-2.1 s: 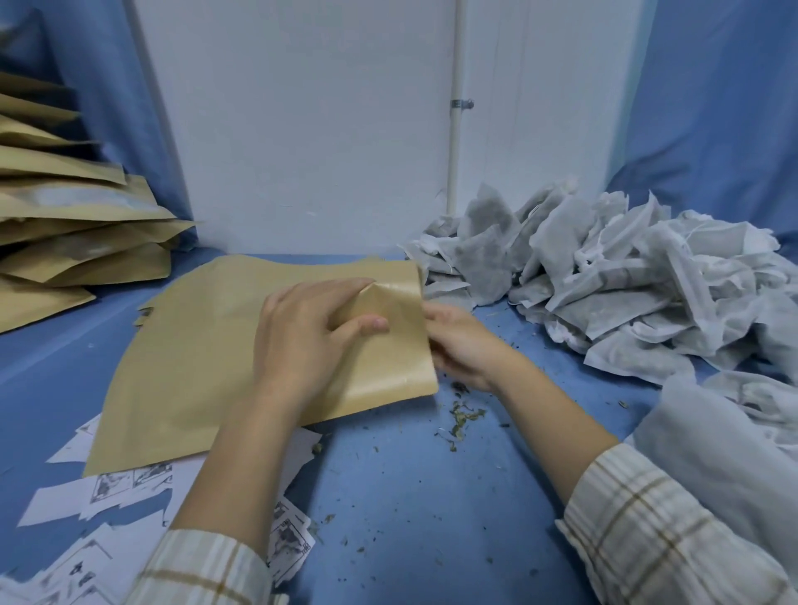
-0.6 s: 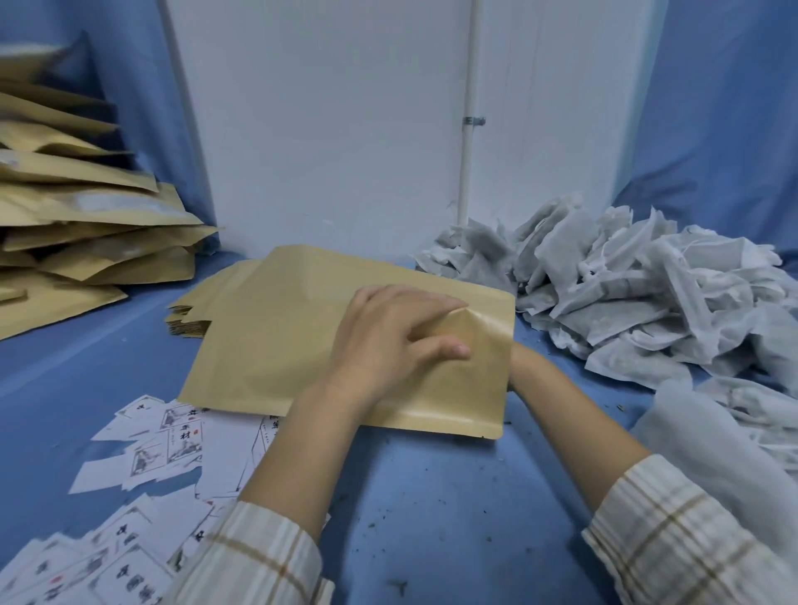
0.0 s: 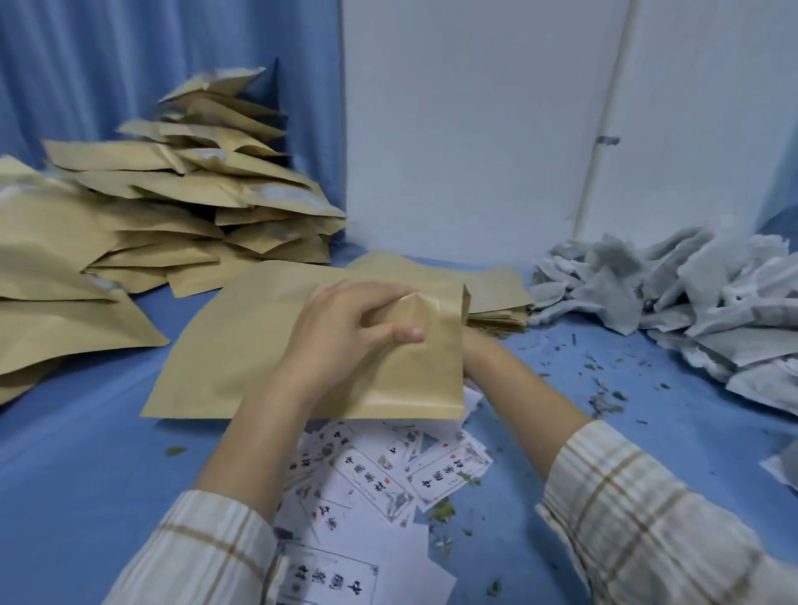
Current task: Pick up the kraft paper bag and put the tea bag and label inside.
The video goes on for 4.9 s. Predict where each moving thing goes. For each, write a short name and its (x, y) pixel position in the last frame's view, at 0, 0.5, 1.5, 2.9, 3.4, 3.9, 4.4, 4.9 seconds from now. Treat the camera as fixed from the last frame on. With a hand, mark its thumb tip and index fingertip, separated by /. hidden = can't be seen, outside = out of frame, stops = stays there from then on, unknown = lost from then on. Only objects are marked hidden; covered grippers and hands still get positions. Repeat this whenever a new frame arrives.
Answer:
kraft paper bag with window: (318, 347) (241, 367) (253, 374) (416, 289) (510, 221) (517, 152) (551, 214) (576, 292)
left hand: (430, 330)/(426, 290) (349, 342)/(354, 306) (339, 319)/(351, 311) (442, 382)/(447, 207) (493, 232)/(541, 118) (577, 118)/outside (488, 62)/(535, 70) (500, 102)/(530, 121)
right hand: (404, 331)/(402, 343) (371, 341)/(366, 338) (458, 323)/(445, 340) (419, 256)/(408, 264) (481, 215)/(481, 227) (507, 155)/(507, 167) (630, 1)/(640, 74) (602, 111)/(603, 79)

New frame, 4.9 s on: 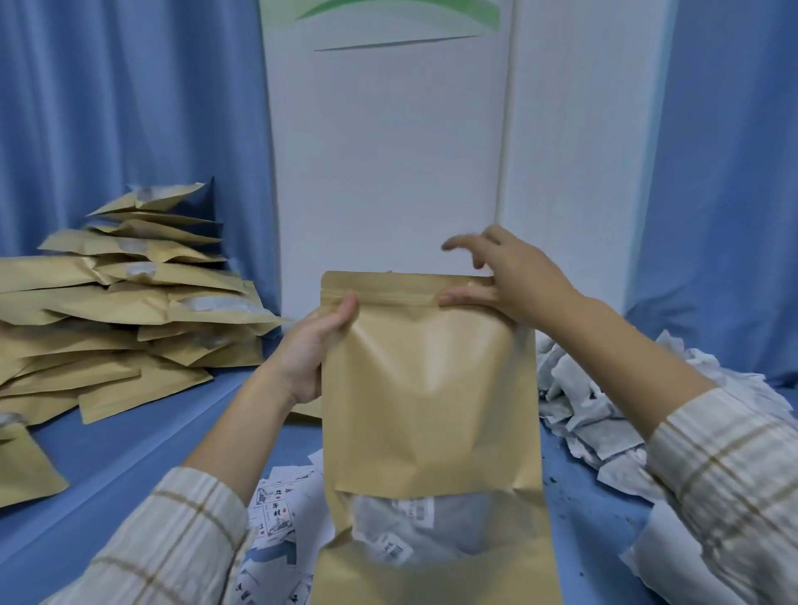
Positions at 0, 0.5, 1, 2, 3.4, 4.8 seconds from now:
kraft paper bag with window: (431, 443) (452, 439) (450, 426) (434, 438) (426, 461) (409, 424)
left hand: (359, 296)/(383, 310) (399, 307)/(408, 315) (390, 290)/(372, 313) (367, 299)/(367, 326) (331, 316)/(327, 357) (331, 314)/(337, 332)
right hand: (437, 299)/(445, 262) (419, 314)/(440, 312) (398, 305)/(440, 308) (416, 326)/(476, 305) (434, 276)/(470, 323) (461, 329)/(459, 332)

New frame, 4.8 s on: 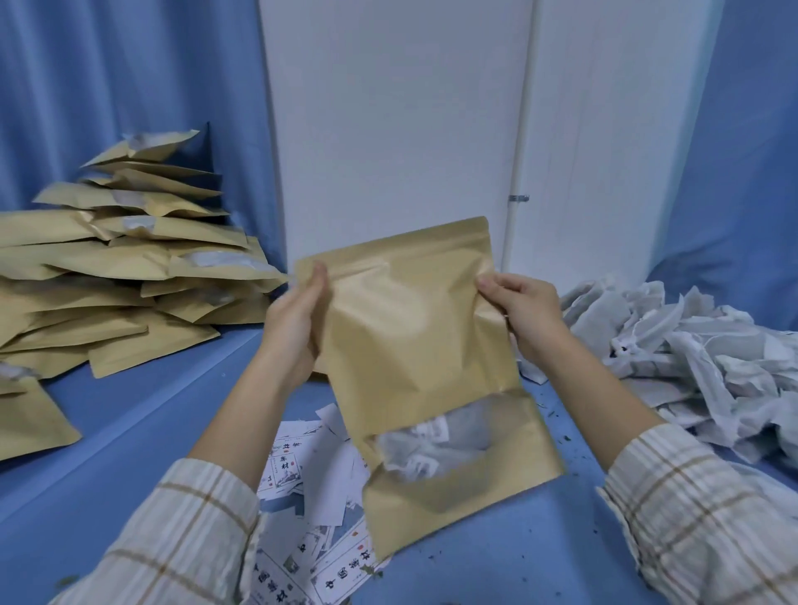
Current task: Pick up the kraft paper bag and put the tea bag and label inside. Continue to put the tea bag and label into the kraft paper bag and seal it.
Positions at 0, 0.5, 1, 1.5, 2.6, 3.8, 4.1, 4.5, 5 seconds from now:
kraft paper bag with window: (418, 380) (366, 330) outside outside outside outside hidden hidden hidden
kraft paper bag with window: (283, 337) (283, 337) (283, 337) (283, 337) (210, 286) (298, 474) (303, 479) (294, 484) (309, 487)
left hand: (333, 263)/(340, 283) (302, 318)/(329, 334) (112, 353)/(173, 347) (183, 351)/(201, 351) (244, 331)/(234, 303) (391, 389)/(387, 403) (371, 389)/(381, 434) (379, 431)/(380, 459) (382, 413)/(384, 434)
right hand: (476, 281)/(474, 284) (432, 348)/(424, 327) (38, 221)/(67, 254) (147, 315)/(155, 327) (272, 365)/(249, 337) (385, 431)/(372, 422) (382, 425)/(370, 419) (403, 423)/(401, 440) (402, 420)/(397, 447)

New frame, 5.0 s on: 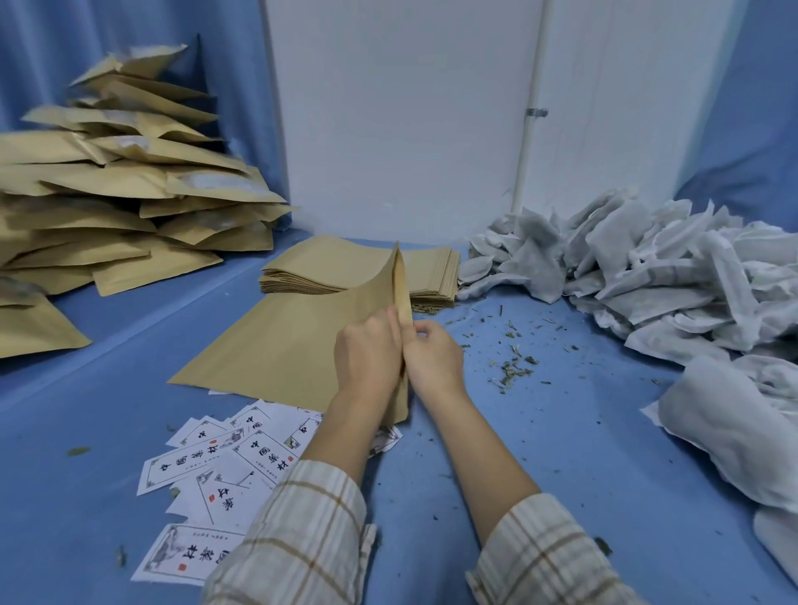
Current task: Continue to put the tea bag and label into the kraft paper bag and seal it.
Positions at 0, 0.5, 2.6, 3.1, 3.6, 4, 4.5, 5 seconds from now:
kraft paper bag with window: (303, 346) (305, 349) (364, 323) (366, 318) (426, 318) (507, 367) (475, 353) (505, 358)
white tea bag: (733, 424) (733, 424) (733, 424) (733, 424) (733, 424) (712, 438) (684, 321) hidden
left hand: (384, 309)/(385, 332) (396, 324)/(396, 342) (452, 281)/(428, 306) (440, 312)/(431, 267) (507, 299)/(510, 279) (585, 352)/(589, 335) (545, 324)/(549, 305) (588, 341)/(584, 316)
right hand: (404, 318)/(398, 341) (425, 341)/(423, 364) unknown

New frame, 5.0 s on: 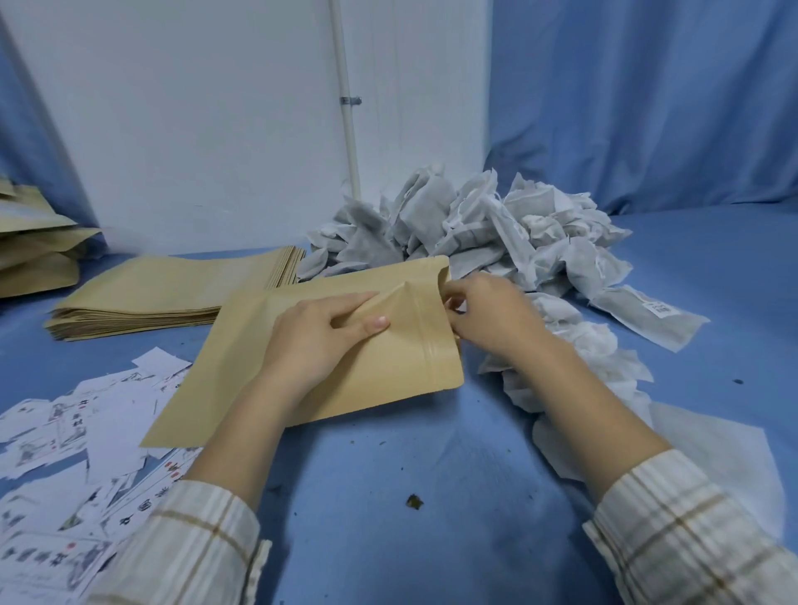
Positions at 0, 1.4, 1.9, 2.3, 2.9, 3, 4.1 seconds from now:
kraft paper bag with window: (312, 349) (369, 328) (282, 344) (282, 383) (322, 372) (315, 378) (334, 363)
white tea bag: (576, 331) hidden (523, 354) (468, 322) hidden hidden hidden
white tea bag: (598, 372) (598, 372) (598, 372) (598, 372) (598, 372) (598, 372) (511, 309)
left hand: (387, 314)/(385, 290) (427, 302)/(428, 275) (391, 307)/(389, 299) (381, 327)/(386, 319) (401, 324)/(407, 302) (401, 328)/(405, 311) (421, 324)/(423, 294)
right hand: (447, 306)/(442, 306) (431, 313)/(429, 310) (499, 355)/(498, 324) (479, 326)/(464, 296) (425, 351)/(424, 357) (449, 327)/(439, 323) (456, 316)/(454, 326)

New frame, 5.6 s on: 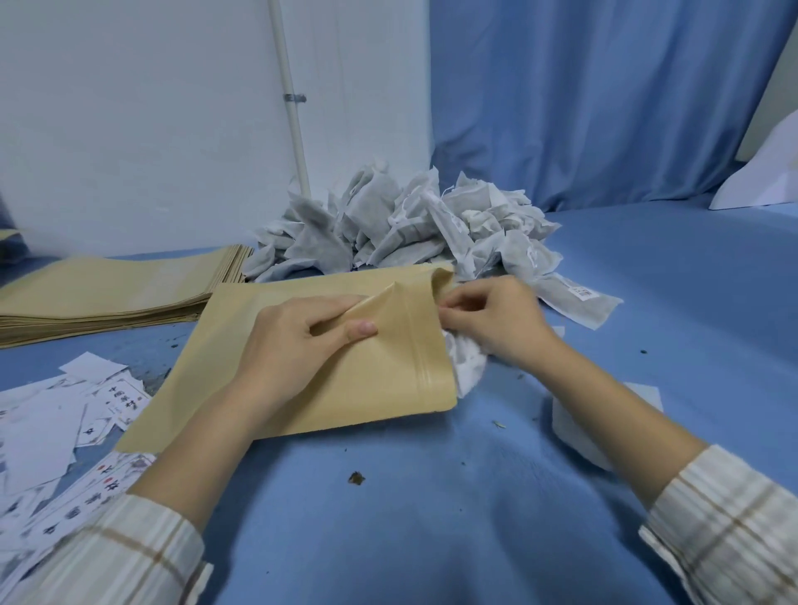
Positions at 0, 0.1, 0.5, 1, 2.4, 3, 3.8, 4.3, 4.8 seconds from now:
kraft paper bag with window: (299, 355) (334, 346) (222, 335) outside outside outside outside outside (13, 180)
printed paper label: hidden hidden hidden hidden (121, 341) (70, 357) hidden hidden hidden
left hand: (379, 320)/(386, 292) (402, 322)/(405, 286) (320, 297)/(322, 271) outside outside outside outside outside outside
right hand: (435, 314)/(445, 323) (441, 292)/(437, 303) unknown

